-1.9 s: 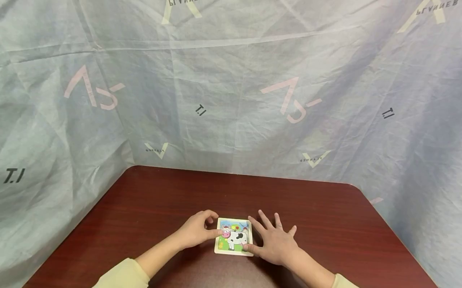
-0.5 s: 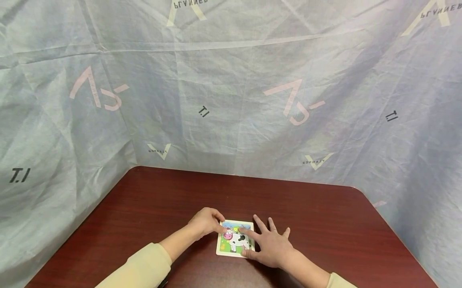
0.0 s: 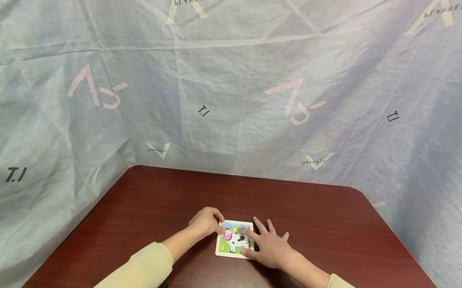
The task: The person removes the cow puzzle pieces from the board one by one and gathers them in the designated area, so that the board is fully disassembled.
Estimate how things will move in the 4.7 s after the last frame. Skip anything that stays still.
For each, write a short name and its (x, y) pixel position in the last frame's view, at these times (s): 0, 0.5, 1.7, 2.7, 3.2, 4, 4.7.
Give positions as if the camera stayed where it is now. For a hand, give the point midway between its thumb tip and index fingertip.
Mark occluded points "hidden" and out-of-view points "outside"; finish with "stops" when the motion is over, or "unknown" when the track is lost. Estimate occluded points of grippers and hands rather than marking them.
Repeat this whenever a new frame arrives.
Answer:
blue and pink corner puzzle piece: (226, 226) (226, 226) (226, 224) (213, 225) (195, 224) (170, 222) (165, 222)
left hand: (226, 227) (227, 226) (225, 222) (211, 221) (194, 219) (171, 218) (166, 218)

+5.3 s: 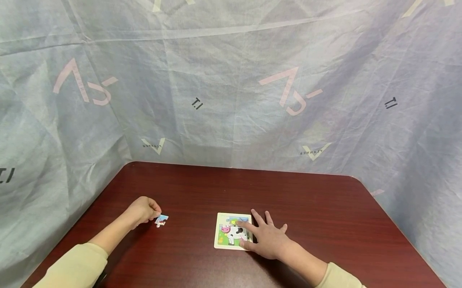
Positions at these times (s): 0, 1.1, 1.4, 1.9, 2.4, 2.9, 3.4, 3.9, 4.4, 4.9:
left hand: (162, 214) (215, 218) (224, 221) (229, 223) (230, 224) (230, 224) (230, 223) (230, 221) (231, 221) (231, 227)

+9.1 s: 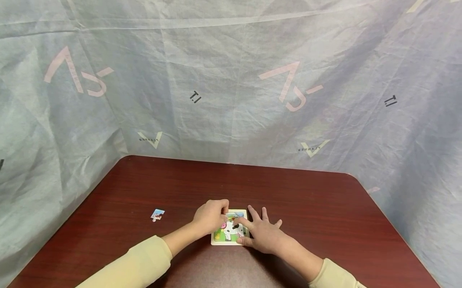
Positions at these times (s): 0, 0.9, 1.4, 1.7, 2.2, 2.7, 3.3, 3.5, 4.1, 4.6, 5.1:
blue, green and orange edge puzzle piece: (231, 217) (230, 216) (222, 207) (215, 207) (201, 211) (190, 211) (183, 212) (182, 213) stops
left hand: (228, 217) (227, 215) (219, 209) (212, 208) (200, 208) (190, 209) (182, 210) (181, 210) (180, 198) (198, 201) (221, 210)

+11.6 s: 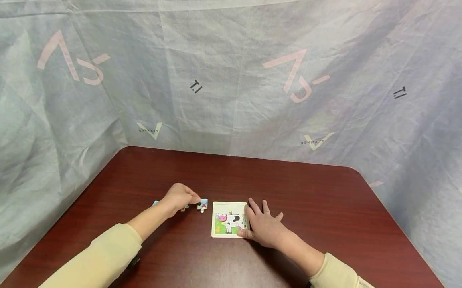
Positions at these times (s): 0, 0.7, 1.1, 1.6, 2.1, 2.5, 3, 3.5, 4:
blue corner puzzle piece with barn roof: (203, 204) (196, 206) (196, 206) (196, 210) hidden hidden hidden hidden hidden
left hand: (201, 200) (195, 202) (197, 202) (206, 204) (216, 210) (221, 218) stops

